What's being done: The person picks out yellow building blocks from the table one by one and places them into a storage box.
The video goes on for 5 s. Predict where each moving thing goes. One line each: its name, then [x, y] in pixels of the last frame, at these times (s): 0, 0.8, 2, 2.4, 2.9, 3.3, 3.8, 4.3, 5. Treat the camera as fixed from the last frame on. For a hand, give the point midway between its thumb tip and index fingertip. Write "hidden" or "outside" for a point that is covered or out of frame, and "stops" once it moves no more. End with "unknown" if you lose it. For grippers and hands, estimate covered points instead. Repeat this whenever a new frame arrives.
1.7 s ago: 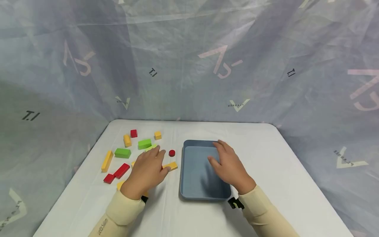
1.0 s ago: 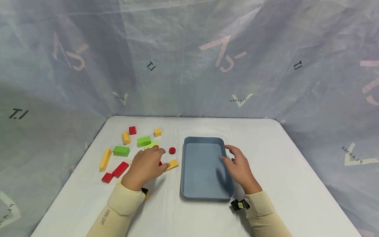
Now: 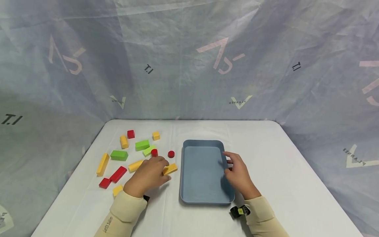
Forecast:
flat yellow rectangular block: [171, 169] [171, 169] [172, 169] [173, 167] [177, 158] [183, 158] [190, 163] [193, 169] [197, 175]
left hand: [169, 173] [165, 170] [168, 172] [169, 171] [174, 162] [179, 162] [185, 166] [189, 169] [193, 174]
right hand: [226, 161] [228, 170] [227, 161] stops

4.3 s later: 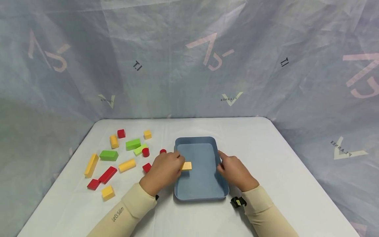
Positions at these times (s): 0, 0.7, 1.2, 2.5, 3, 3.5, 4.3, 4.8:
flat yellow rectangular block: [185, 167] [189, 172] [188, 175] stops
left hand: [181, 167] [185, 172] [185, 174] [184, 173] [170, 158] [150, 150] [136, 152] [133, 158]

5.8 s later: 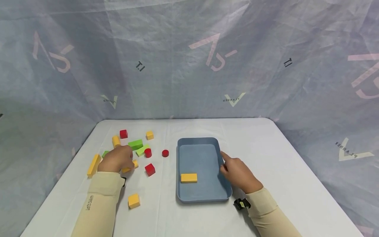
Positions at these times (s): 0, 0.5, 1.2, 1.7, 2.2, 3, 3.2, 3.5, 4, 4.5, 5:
long yellow cylinder block: [131, 167] [131, 166] [133, 161] [137, 155] [141, 150] [149, 151] [151, 151] [156, 151] [163, 150] [170, 151] [176, 151]
left hand: [130, 167] [131, 169] [133, 166] [137, 159] [142, 154] [148, 156] [150, 155] [155, 155] [162, 153] [169, 153] [173, 153]

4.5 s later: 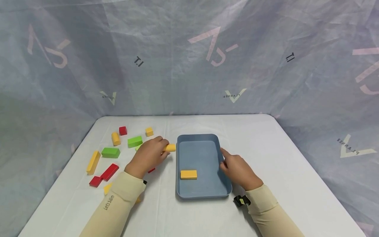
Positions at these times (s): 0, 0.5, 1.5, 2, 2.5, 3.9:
long yellow cylinder block: [169, 148] [175, 149] [185, 156] [188, 158] [189, 162] [188, 163]
left hand: [169, 151] [172, 150] [181, 157] [185, 159] [185, 162] [185, 165]

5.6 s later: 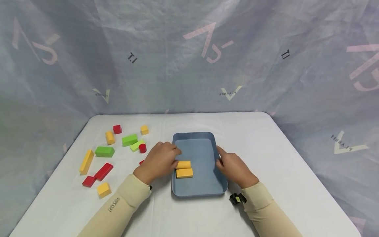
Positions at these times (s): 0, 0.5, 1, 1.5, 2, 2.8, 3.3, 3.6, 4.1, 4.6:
left hand: [178, 158] [169, 151] [162, 143] [156, 136] [151, 134] [150, 132] stops

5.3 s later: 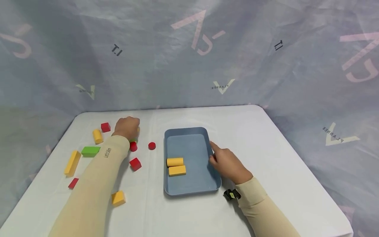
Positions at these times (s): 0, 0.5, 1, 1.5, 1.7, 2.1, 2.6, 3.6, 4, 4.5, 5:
small yellow cube block: [138, 130] [140, 123] [147, 120] [154, 120] [157, 121] [164, 124] [168, 126] [174, 135] [175, 139] [177, 141] [178, 144]
left hand: [135, 130] [138, 123] [147, 122] [153, 121] [156, 122] [163, 124] [168, 127] [173, 134] [174, 137] [176, 140] [177, 142]

